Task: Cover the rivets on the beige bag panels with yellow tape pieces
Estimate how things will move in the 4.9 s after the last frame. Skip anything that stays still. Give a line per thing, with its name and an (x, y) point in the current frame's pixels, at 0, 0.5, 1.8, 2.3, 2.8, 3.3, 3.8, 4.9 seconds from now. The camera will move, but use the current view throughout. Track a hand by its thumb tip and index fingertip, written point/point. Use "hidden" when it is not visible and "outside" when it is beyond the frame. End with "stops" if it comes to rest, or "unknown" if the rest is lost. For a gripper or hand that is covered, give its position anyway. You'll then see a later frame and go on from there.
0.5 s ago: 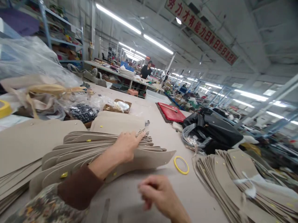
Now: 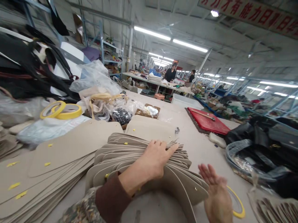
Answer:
stack of beige bag panels: (142, 166) (145, 166) hidden hidden (150, 137) (155, 150) hidden (152, 144)
stack of beige bag panels: (54, 164) (54, 164) (54, 164) (54, 164) (54, 164) (54, 164) (21, 181) (63, 162)
left hand: (161, 171)/(177, 146) (164, 184)/(179, 149) unknown
right hand: (233, 184)/(216, 170) (209, 199)/(218, 183) unknown

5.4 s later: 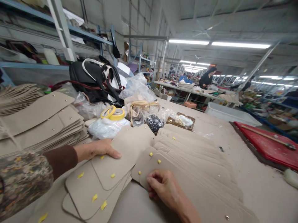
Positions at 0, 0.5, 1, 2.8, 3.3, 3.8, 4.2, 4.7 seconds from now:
stack of beige bag panels: (191, 175) (197, 187) (190, 191) stops
stack of beige bag panels: (105, 177) outside hidden hidden outside hidden hidden hidden
right hand: (148, 180)/(148, 186) (149, 180)/(148, 185) (193, 174)/(180, 173) unknown

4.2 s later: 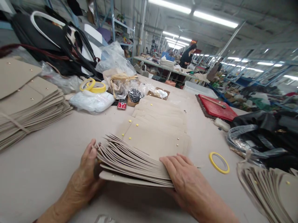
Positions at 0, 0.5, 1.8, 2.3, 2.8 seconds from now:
stack of beige bag panels: (137, 166) (143, 158) (148, 151) (139, 151) (153, 134)
left hand: (104, 165)/(93, 149) (120, 164)/(100, 133) unknown
right hand: (172, 182)/(161, 165) (161, 170)/(153, 149) (212, 187)/(202, 162) unknown

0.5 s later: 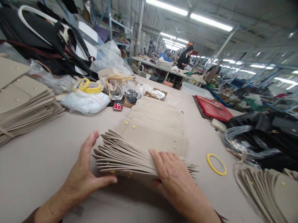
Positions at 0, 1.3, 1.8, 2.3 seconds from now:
stack of beige bag panels: (140, 162) (145, 155) (136, 155) (150, 135)
right hand: (159, 175)/(151, 152) (213, 192)/(201, 165) unknown

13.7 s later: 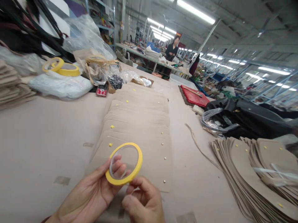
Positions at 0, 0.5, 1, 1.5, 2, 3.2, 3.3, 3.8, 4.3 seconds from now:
thin yellow tape roll: (124, 164) (127, 171) (131, 182) (135, 183) hidden (131, 176) (130, 177) (140, 172) (140, 165)
small yellow tape piece: hidden hidden hidden hidden hidden (144, 187) (145, 187) (156, 189) (169, 182)

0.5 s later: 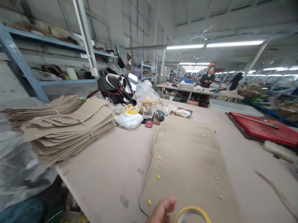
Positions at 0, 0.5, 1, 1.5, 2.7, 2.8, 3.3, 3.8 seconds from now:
thin yellow tape roll: (184, 218) outside outside hidden outside outside outside (195, 218)

